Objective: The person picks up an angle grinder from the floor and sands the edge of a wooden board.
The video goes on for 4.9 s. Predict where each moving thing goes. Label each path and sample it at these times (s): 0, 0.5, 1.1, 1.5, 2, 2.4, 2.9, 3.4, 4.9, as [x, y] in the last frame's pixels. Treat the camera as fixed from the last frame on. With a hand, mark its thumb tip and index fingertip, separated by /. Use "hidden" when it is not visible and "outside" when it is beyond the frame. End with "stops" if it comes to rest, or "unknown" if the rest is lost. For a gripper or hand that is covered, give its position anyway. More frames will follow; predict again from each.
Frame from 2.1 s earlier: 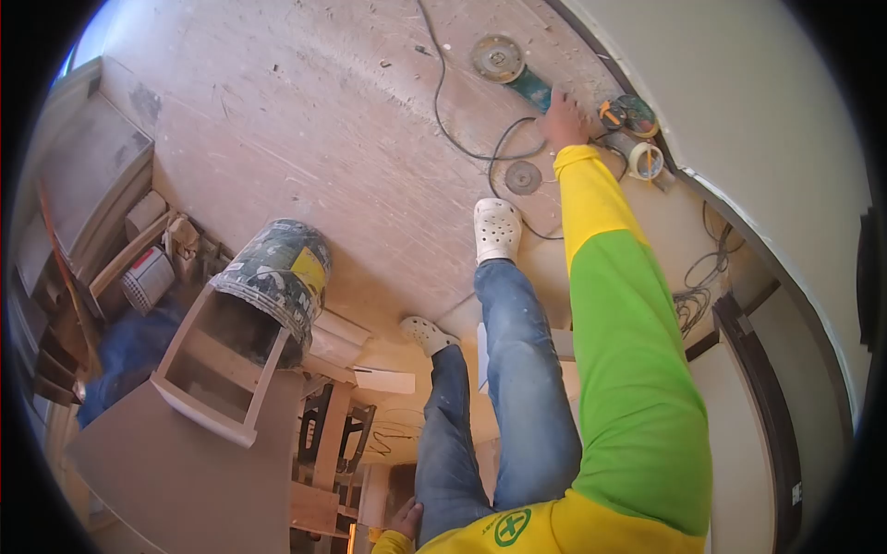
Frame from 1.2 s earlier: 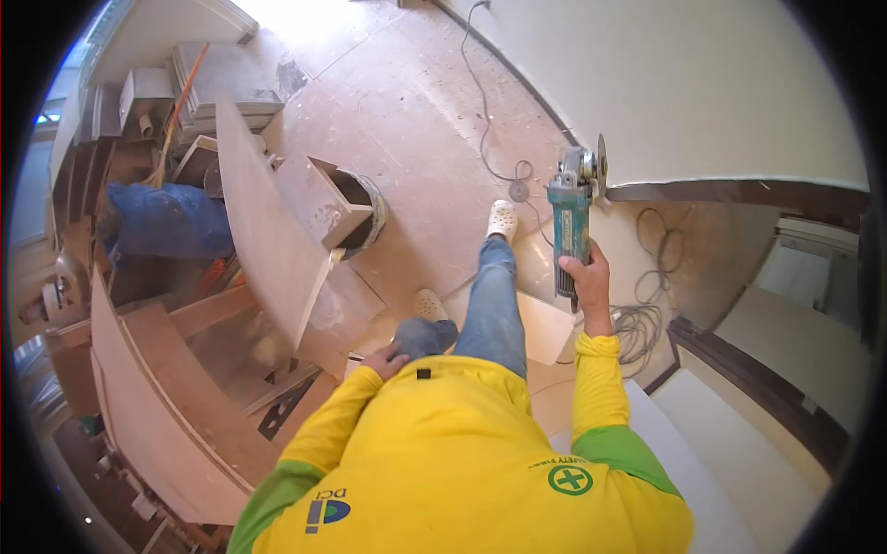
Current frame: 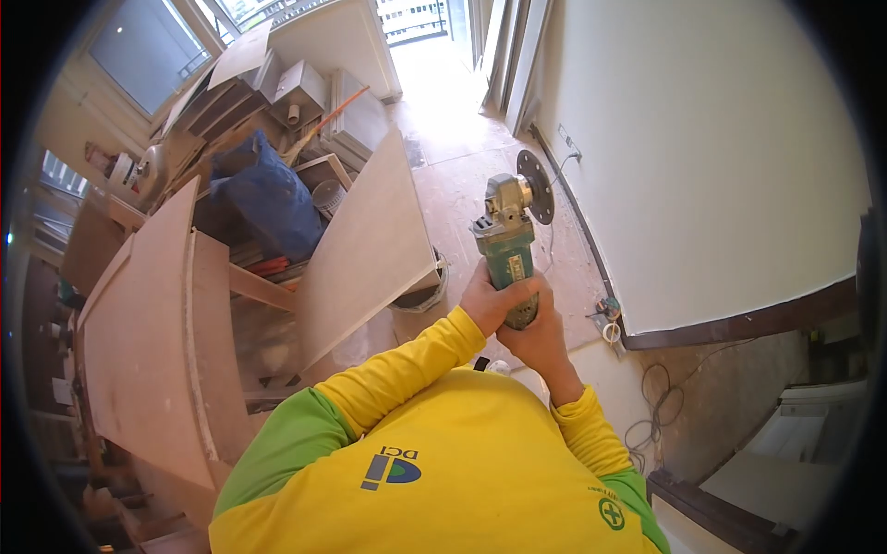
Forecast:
teal angle grinder: [509, 249] [520, 176] [411, 125] [390, 119] [389, 122] [387, 124] stops
left hand: [531, 283]/[521, 256] [507, 285]/[499, 212] [410, 132]/[416, 138] [397, 119]/[397, 125] [393, 123]/[397, 130] [392, 124]/[393, 132] stops
right hand: [499, 325]/[530, 270] [498, 223]/[508, 203] [396, 171]/[424, 149] [377, 155]/[396, 143] stops

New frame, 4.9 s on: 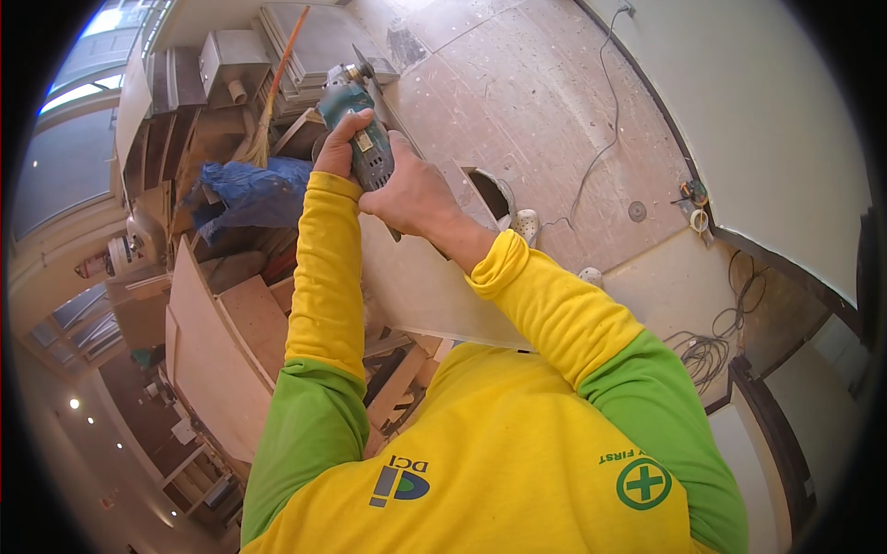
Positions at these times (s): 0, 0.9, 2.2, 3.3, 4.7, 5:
right hand: [373, 198]/[399, 134] [375, 201]/[400, 136] [377, 205]/[400, 143] [378, 208]/[402, 146] [379, 216]/[403, 151] [382, 214]/[403, 154]

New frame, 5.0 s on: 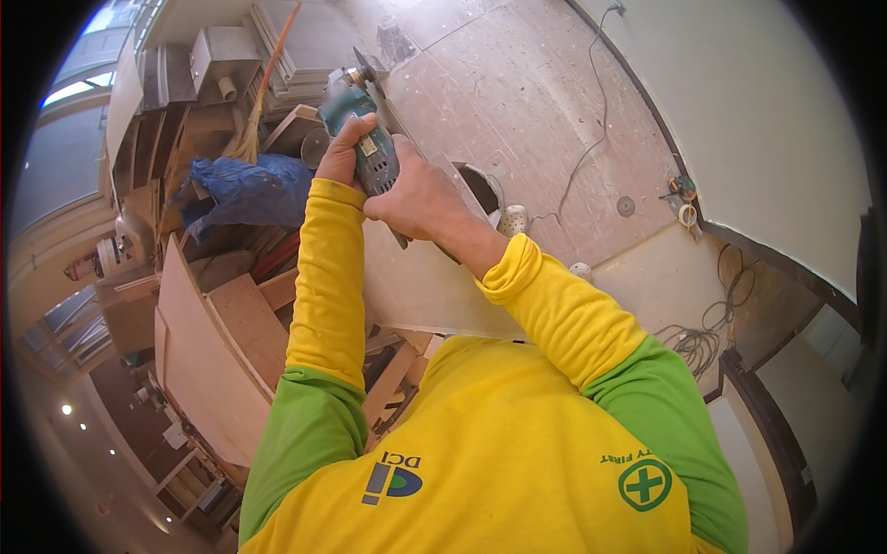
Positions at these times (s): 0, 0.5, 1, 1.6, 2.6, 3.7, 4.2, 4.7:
teal angle grinder: [360, 123] [362, 126] [363, 127] [365, 131] [368, 136] [371, 141] stops
left hand: [372, 115]/[374, 120] [373, 118]/[375, 122] [375, 120]/[376, 123] [376, 123]/[377, 126] [380, 128]/[380, 130] [384, 133]/[384, 135] stops
right hand: [378, 204]/[398, 145] [378, 207]/[400, 148] [381, 210]/[402, 151] [382, 212]/[403, 154] [387, 218]/[405, 159] [392, 224]/[410, 163] [393, 227]/[409, 167] [395, 231]/[412, 168]

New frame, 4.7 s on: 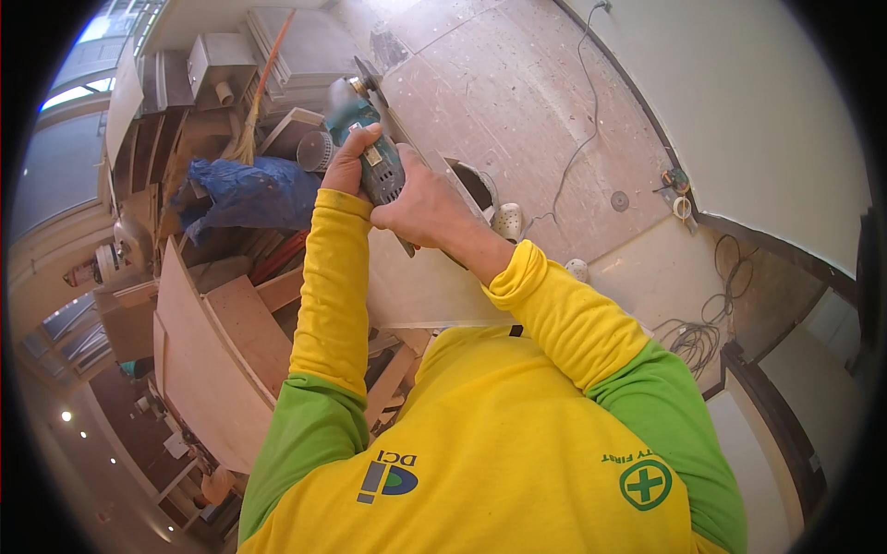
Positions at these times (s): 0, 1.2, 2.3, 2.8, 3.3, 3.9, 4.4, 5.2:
teal angle grinder: [364, 134] [368, 138] [371, 143] [373, 145] [376, 148] [376, 151] [378, 154] [380, 158]
left hand: [375, 126]/[377, 128] [378, 130]/[382, 134] [382, 135]/[384, 139] [382, 139]/[387, 142] [384, 142]/[391, 144] [385, 145]/[391, 147] [386, 147]/[392, 149] [390, 151]/[395, 154]
right hand: [386, 213]/[401, 155] [388, 220]/[406, 157] [392, 227]/[411, 161] [394, 230]/[413, 164] [396, 231]/[416, 164] [398, 236]/[418, 168] [399, 239]/[420, 169] [402, 244]/[422, 174]

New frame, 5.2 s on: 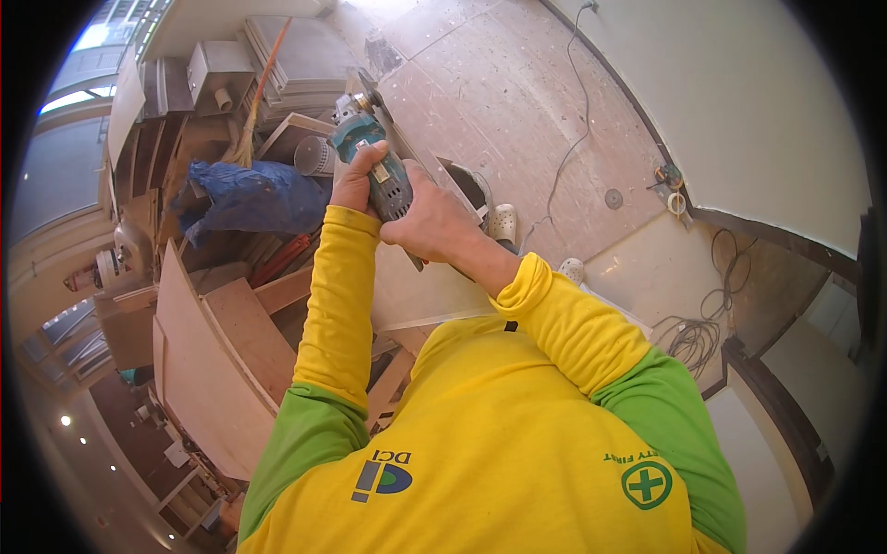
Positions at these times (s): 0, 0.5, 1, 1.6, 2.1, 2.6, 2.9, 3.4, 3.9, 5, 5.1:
teal angle grinder: [370, 150] [372, 152] [373, 154] [375, 156] [376, 159] [378, 162] [379, 164] [380, 166] [382, 169] [386, 175] [386, 175]
left hand: [380, 143]/[385, 147] [382, 145]/[387, 149] [383, 149]/[388, 152] [385, 151]/[390, 153] [387, 153]/[392, 156] [389, 156]/[394, 159] [390, 158]/[397, 161] [391, 160]/[397, 164] [393, 164]/[402, 168] [399, 170]/[401, 171] [399, 170]/[402, 171]
right hand: [391, 229]/[411, 165] [392, 232]/[413, 165] [397, 236]/[414, 169] [395, 238]/[416, 171] [398, 240]/[418, 174] [400, 244]/[421, 177] [403, 245]/[421, 178] [405, 248]/[425, 179] [408, 253]/[427, 184] [411, 259]/[431, 189] [411, 259]/[432, 189]

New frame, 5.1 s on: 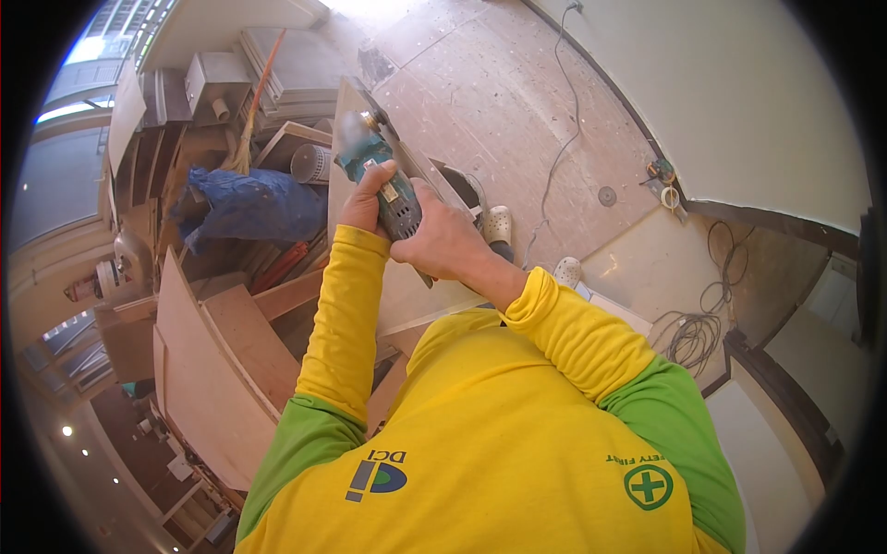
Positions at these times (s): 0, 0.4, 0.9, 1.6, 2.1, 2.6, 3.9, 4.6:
teal angle grinder: [377, 168] [378, 170] [380, 172] [383, 175] [384, 178] [385, 181] [389, 185] [323, 217]
left hand: [389, 163]/[392, 164] [390, 165]/[393, 166] [392, 168]/[395, 169] [395, 171]/[398, 170] [396, 173]/[400, 173] [399, 174]/[401, 174] [397, 184]/[405, 180] [330, 225]/[340, 192]
right hand: [402, 246]/[421, 180] [404, 248]/[422, 183] [405, 253]/[423, 188] [409, 256]/[428, 188] [411, 259]/[429, 190] [413, 261]/[429, 193] [414, 267]/[433, 198] [391, 311]/[384, 223]

